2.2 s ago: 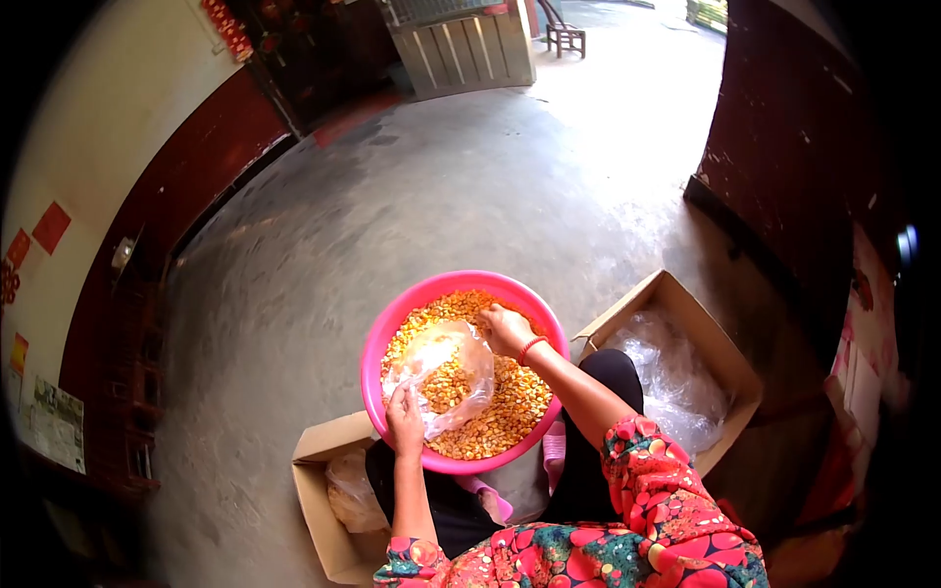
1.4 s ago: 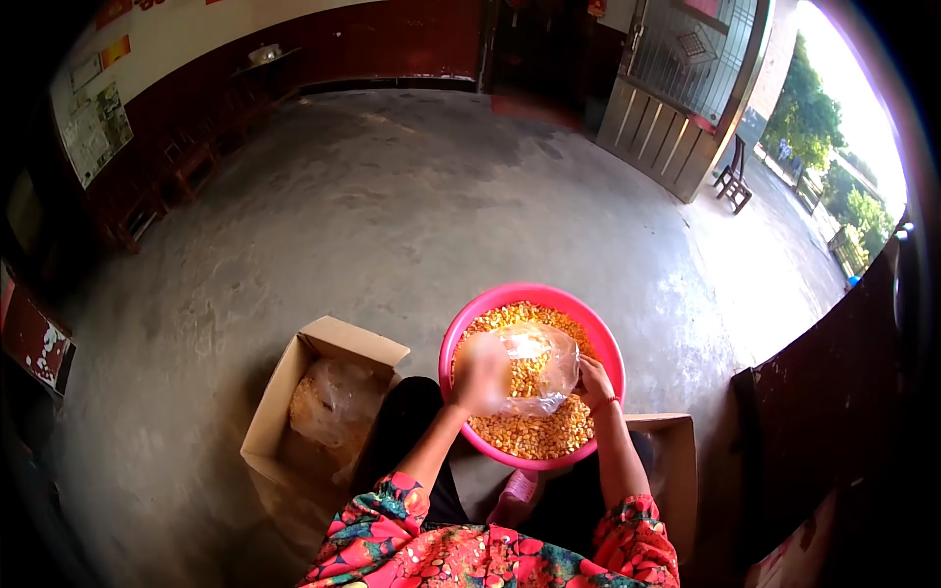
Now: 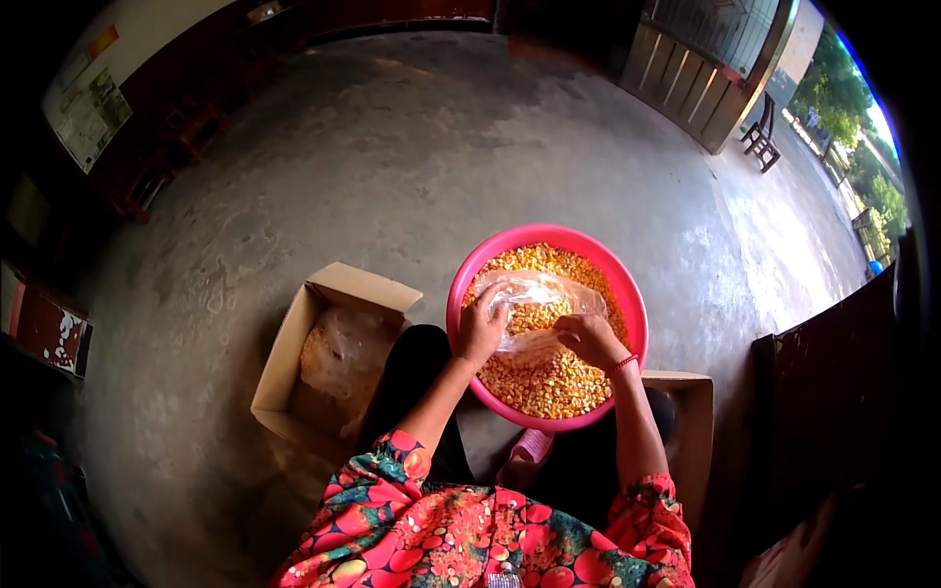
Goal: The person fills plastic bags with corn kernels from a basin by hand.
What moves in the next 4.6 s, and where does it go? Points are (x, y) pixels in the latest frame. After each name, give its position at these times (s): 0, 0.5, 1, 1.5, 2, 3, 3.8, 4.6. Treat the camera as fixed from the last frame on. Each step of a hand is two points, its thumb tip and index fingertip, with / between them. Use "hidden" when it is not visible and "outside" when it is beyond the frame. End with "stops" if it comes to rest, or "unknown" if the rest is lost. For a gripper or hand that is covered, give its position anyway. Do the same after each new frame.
left hand: (503, 304)/(505, 292) (500, 301)/(499, 280) (513, 308)/(504, 279) stops
right hand: (563, 335)/(557, 330) (612, 288)/(606, 285) (570, 337)/(572, 321) (610, 297)/(601, 303) (587, 270)/(580, 274) (526, 354)/(528, 354) (608, 296)/(606, 288) (576, 329)/(577, 323)

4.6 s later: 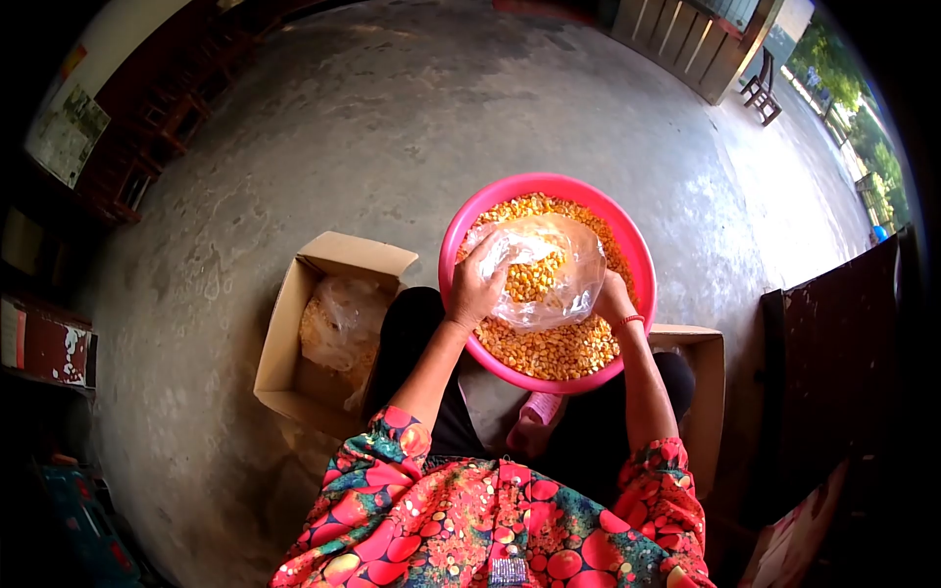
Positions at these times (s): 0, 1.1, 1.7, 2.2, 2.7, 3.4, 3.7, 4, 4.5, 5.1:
clear plastic bag with corn kernels: (538, 272) (536, 281) (547, 276) (542, 276) (541, 274) (535, 278) (534, 279) (540, 280) (543, 277) (539, 249)
left hand: (508, 262)/(501, 233) (503, 271)/(504, 234) (503, 268)/(499, 232) (504, 266)/(498, 232) (503, 267)/(499, 233) (506, 268)/(503, 232) (506, 268)/(504, 232) (503, 271)/(501, 234) (501, 265)/(500, 233) (502, 230)/(500, 188)
right hand: (580, 283)/(580, 277) (554, 268)/(547, 265) (632, 238)/(626, 235) (577, 290)/(583, 275) (598, 254)/(589, 259) (577, 232)/(567, 241) (555, 245)/(543, 253) (573, 273)/(573, 267) (578, 298)/(581, 293) (587, 279)/(586, 276)

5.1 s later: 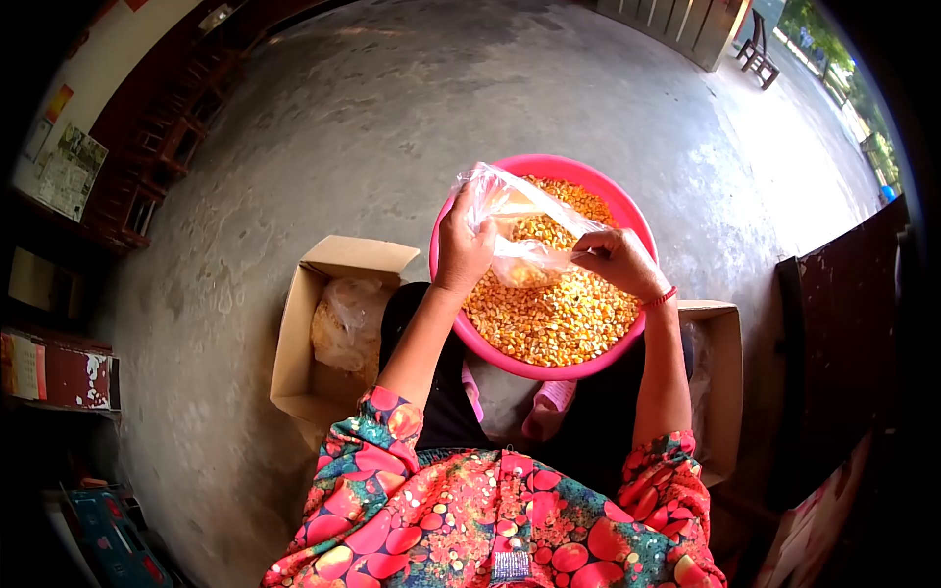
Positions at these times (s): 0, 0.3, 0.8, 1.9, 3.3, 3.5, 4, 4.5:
clear plastic bag with corn kernels: (525, 232) (504, 244) (520, 263) (531, 264) stops
left hand: (485, 217)/(477, 174) (455, 228)/(443, 175) (472, 266)/(448, 212) (491, 262)/(494, 238) (489, 271)/(479, 229) stops
right hand: (579, 260)/(578, 256) (551, 293)/(553, 291) (598, 240)/(589, 222) (611, 210)/(604, 212) (611, 234)/(607, 221) (581, 259)/(586, 252) (582, 247)/(578, 242) (619, 197)/(609, 206)

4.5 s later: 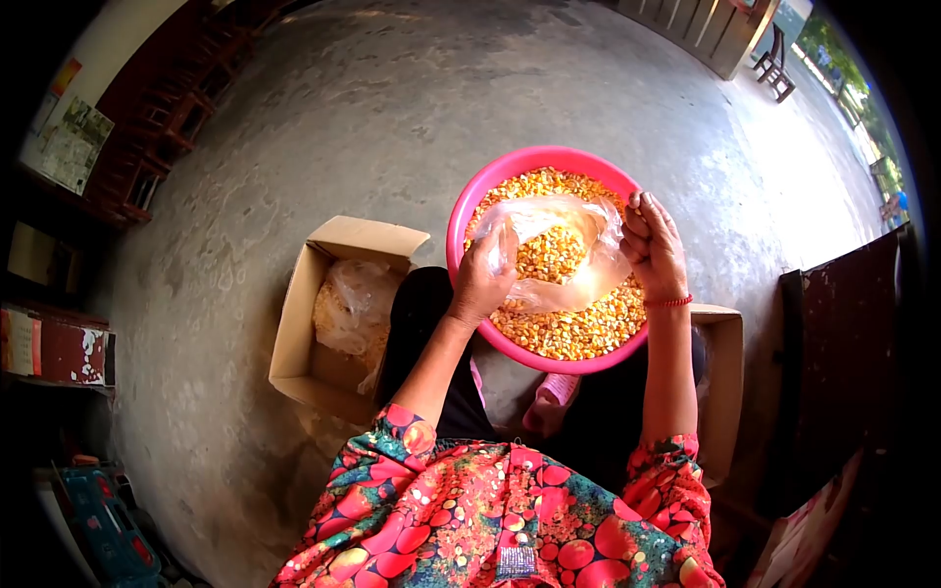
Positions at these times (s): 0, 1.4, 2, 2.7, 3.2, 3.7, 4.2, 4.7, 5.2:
right hand: (646, 196)/(636, 204) (588, 262)/(591, 248) (629, 216)/(619, 220) (558, 230)/(547, 227) (589, 287)/(587, 286) (637, 221)/(632, 215) (590, 265)/(591, 251) (667, 187)/(656, 197) (551, 234)/(539, 235)

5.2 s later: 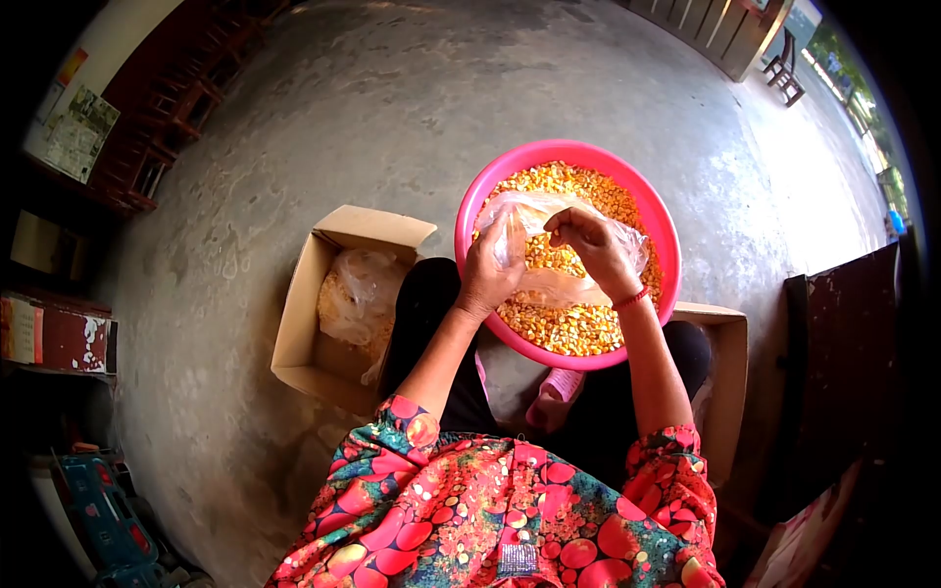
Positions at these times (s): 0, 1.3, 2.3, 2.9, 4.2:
right hand: (561, 228)/(550, 228) (595, 257)/(597, 248) (620, 192)/(610, 204) (601, 219)/(580, 210) (652, 215)/(645, 220)

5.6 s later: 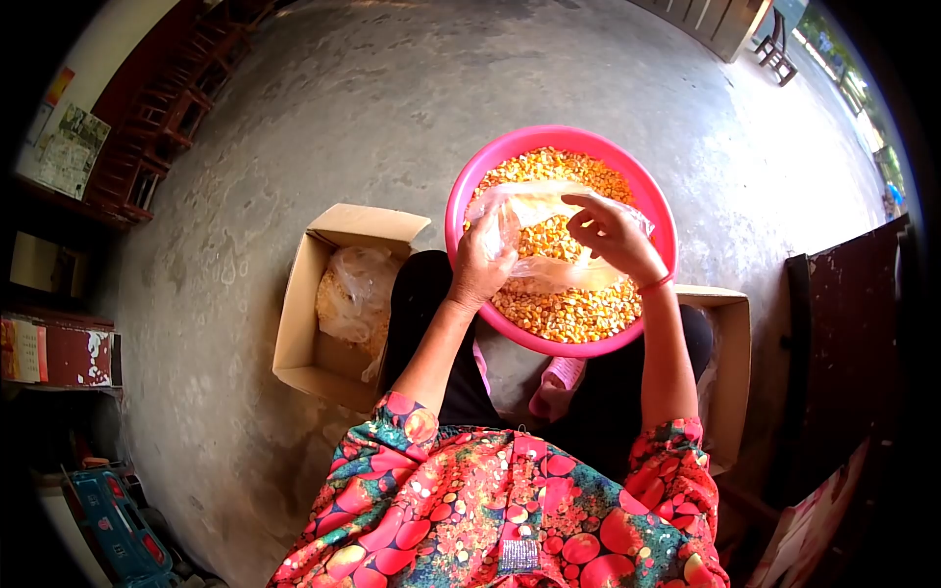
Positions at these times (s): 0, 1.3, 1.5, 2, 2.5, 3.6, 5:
right hand: (577, 230)/(566, 201) (594, 233)/(590, 229) (629, 200)/(625, 212) (655, 162)/(641, 171) (554, 211)/(545, 222) (599, 238)/(600, 224) (654, 193)/(644, 192)

